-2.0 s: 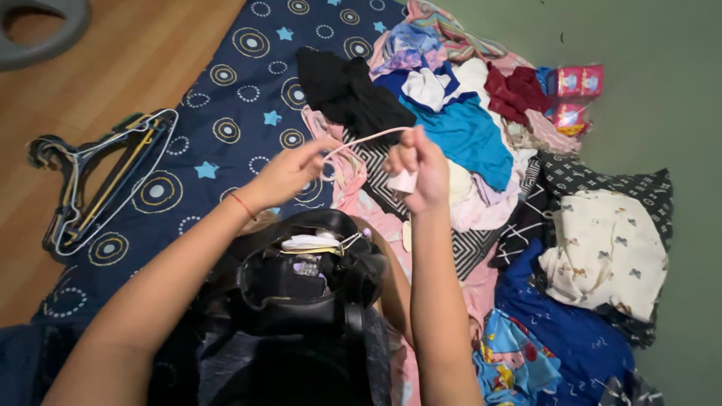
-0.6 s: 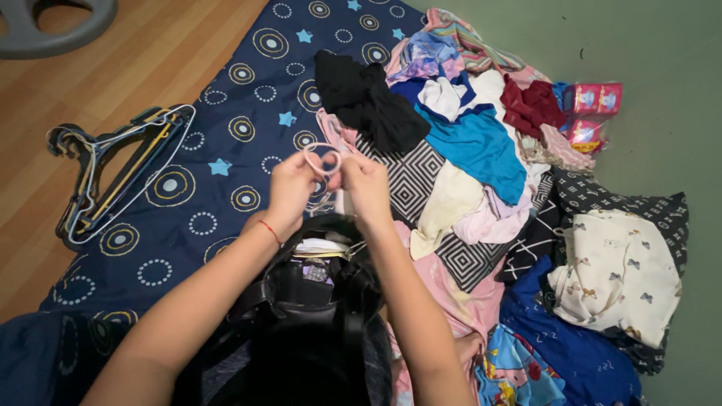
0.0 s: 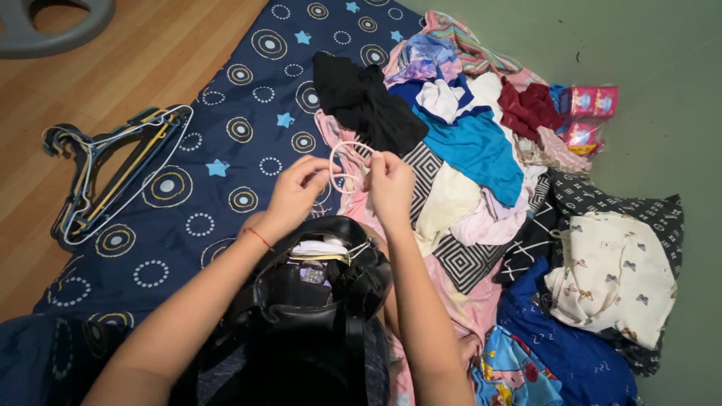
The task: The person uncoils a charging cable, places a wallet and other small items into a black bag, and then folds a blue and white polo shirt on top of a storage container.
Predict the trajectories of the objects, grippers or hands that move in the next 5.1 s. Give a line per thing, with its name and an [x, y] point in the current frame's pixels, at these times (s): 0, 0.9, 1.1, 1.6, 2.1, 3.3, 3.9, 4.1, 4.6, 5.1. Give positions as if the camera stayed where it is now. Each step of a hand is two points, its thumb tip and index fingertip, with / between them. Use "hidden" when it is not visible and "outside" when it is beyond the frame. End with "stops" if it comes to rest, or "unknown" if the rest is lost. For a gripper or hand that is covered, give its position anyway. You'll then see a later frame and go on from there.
pink charger with cable: [352, 167] [291, 182] [292, 174] [362, 213] [343, 223] [333, 241] [352, 149] [331, 167] [343, 214] [348, 132]
left hand: [329, 174]/[337, 168] [257, 150]/[269, 138] [248, 142]/[252, 127] [290, 178]/[294, 162] [318, 176]/[323, 179] [310, 162]/[312, 172] [334, 187]/[326, 185] [304, 167]/[294, 168] [320, 168]/[321, 162] [292, 162]/[298, 160]
right hand: [375, 153]/[365, 168] [307, 216]/[309, 216] [319, 210]/[320, 224] [374, 179]/[359, 185] [357, 161]/[346, 181] [328, 188]/[318, 203] [334, 148]/[332, 143] [316, 176]/[318, 186] [357, 153]/[348, 162] [386, 147]/[398, 160]

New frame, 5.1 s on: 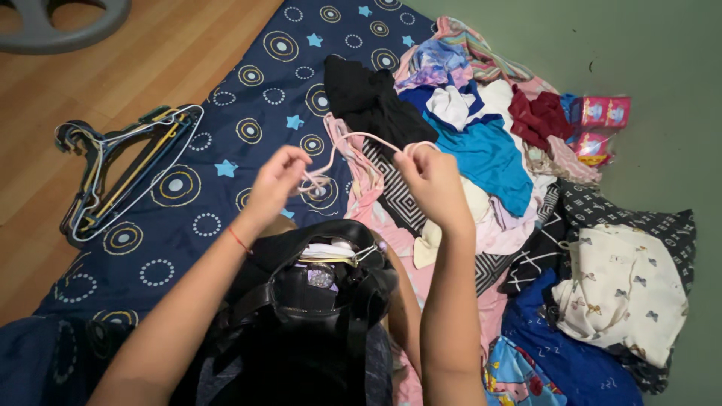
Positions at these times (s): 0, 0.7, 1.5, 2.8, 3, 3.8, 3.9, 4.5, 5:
pink charger with cable: [361, 138] [410, 125] [373, 215] [353, 139] [339, 221] [341, 226] [335, 210] [338, 151] [316, 154]
left hand: [303, 167]/[309, 164] [162, 126]/[154, 144] [350, 148]/[369, 132] [346, 188]/[324, 191] [309, 146]/[307, 148] [311, 140]/[314, 136] [324, 160]/[333, 146] [327, 178]/[343, 176] [325, 176]/[317, 163]
right hand: [400, 154]/[411, 168] [482, 155]/[485, 171] [374, 164]/[365, 184] [336, 150]/[335, 157] [342, 174]/[326, 200] [349, 173]/[325, 198] [369, 156]/[338, 170] [332, 148]/[327, 136] [337, 152]/[333, 135]

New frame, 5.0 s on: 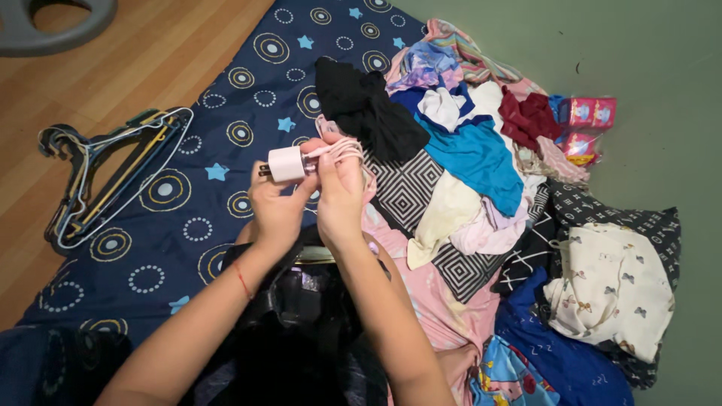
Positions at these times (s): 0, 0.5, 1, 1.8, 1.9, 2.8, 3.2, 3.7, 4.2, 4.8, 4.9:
pink charger with cable: [307, 159] [313, 185] [333, 211] [328, 231] [327, 225] [328, 264] [341, 274] [268, 286] [272, 286] stops
black zippered handbag: [305, 288] [305, 288] [305, 288] [305, 288] [305, 288] [299, 282] [292, 281] [290, 286] [300, 287] [307, 282] [307, 281]
left hand: [316, 181]/[308, 168] [324, 187]/[309, 142] [321, 219]/[326, 154] [316, 207]/[317, 200] [312, 203]/[314, 197] [292, 309]/[299, 278] [244, 274]/[252, 265] [248, 280]/[264, 264] [245, 279]/[263, 263] [248, 275]/[266, 258] [258, 274]/[273, 253]
right hand: [328, 157]/[324, 141] [331, 160]/[319, 154] [332, 165]/[324, 173] [331, 198]/[320, 203] [335, 201]/[324, 203] [339, 265]/[336, 253] [344, 279]/[353, 281] [275, 280]/[271, 275] [239, 284]/[245, 275] [309, 281]/[314, 269] [341, 293]/[342, 275]

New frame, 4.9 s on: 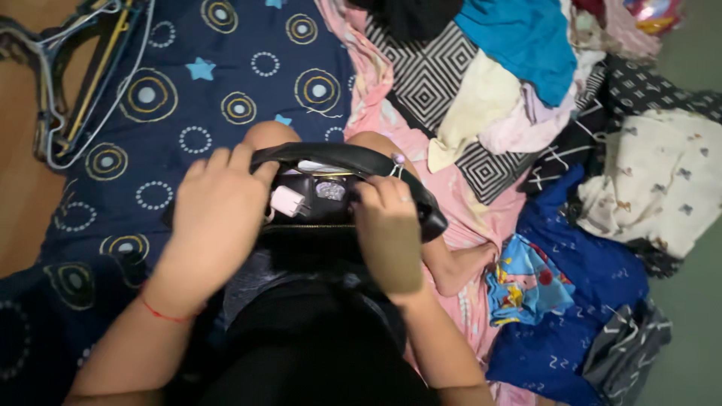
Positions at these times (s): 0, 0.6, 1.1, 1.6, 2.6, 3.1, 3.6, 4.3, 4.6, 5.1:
black zippered handbag: [316, 201] [331, 212] [349, 226] [343, 219] [329, 220] [323, 214] [325, 216] [309, 207] [306, 209] [312, 213]
left hand: [259, 191]/[273, 165] [408, 190]/[407, 182] [444, 208]/[442, 200] [382, 194]/[407, 174] [312, 191]/[306, 186] [290, 205]/[288, 206] [296, 205]/[301, 197] [293, 224]/[282, 218] [304, 234]/[292, 198] [327, 208]/[309, 203]
right hand: [358, 207]/[359, 187] [447, 212]/[441, 194] [451, 217]/[444, 205] [465, 194]/[461, 193] [443, 185]/[462, 164] [347, 201]/[351, 194] [334, 215]/[337, 188] [307, 214]/[307, 203] [316, 201]/[311, 194] [340, 210]/[332, 187]

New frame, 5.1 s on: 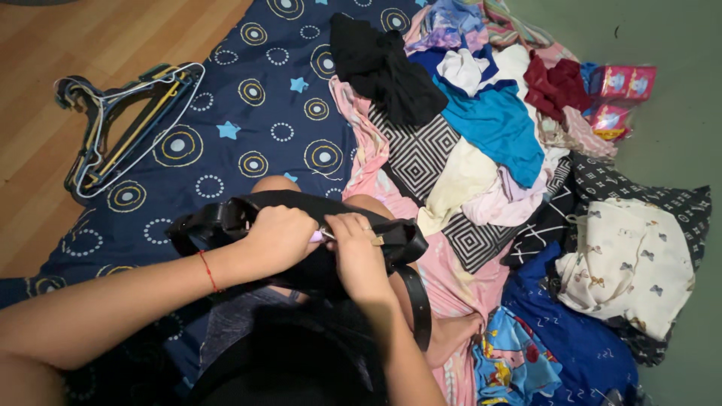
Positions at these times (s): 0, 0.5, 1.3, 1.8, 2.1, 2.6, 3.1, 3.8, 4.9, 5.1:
black zippered handbag: [305, 239] [306, 241] [304, 239] [306, 242] [309, 244] [322, 250] [372, 206] [341, 98] [255, 147] [255, 147]
left hand: [318, 244]/[302, 238] [298, 245]/[288, 244] [272, 219]/[270, 214] [263, 193]/[284, 185] [247, 212]/[282, 189] [277, 225]/[272, 181] [349, 159]/[351, 130] [325, 74]/[286, 53] [397, 138]/[363, 99] [491, 148]/[469, 101]
right hand: [329, 243]/[325, 222] [331, 242]/[332, 241] [329, 235]/[334, 235] [336, 234]/[341, 233] [337, 242]/[340, 229] [391, 270]/[418, 223] [468, 203]/[476, 193] outside [404, 114]/[396, 90] [472, 134]/[469, 114]

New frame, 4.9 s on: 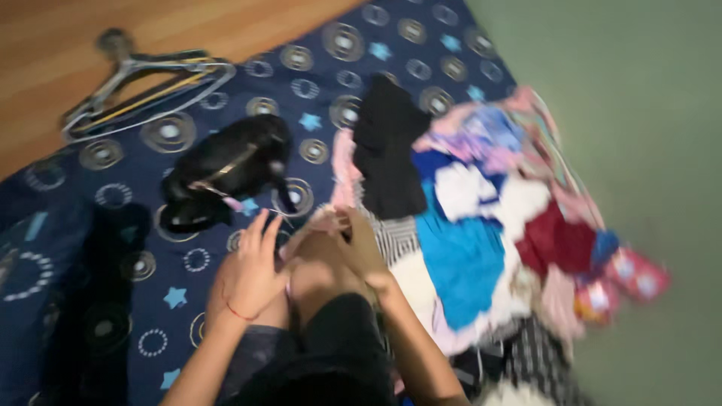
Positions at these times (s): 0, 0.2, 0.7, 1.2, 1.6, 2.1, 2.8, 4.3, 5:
blue and white polo shirt: [463, 231] [463, 231] [463, 231] [448, 227] [451, 227] [418, 297] outside outside outside
left hand: [296, 262]/[278, 216] [367, 324]/[361, 276] [459, 329]/[467, 286] [460, 225]/[471, 213] [460, 204]/[466, 199] [421, 381]/[430, 358] outside outside unknown
right hand: [333, 234]/[338, 208] [380, 287]/[390, 267] [463, 312]/[478, 297] [496, 245]/[505, 239] [479, 235]/[491, 230] [564, 292]/[570, 286] outside outside unknown

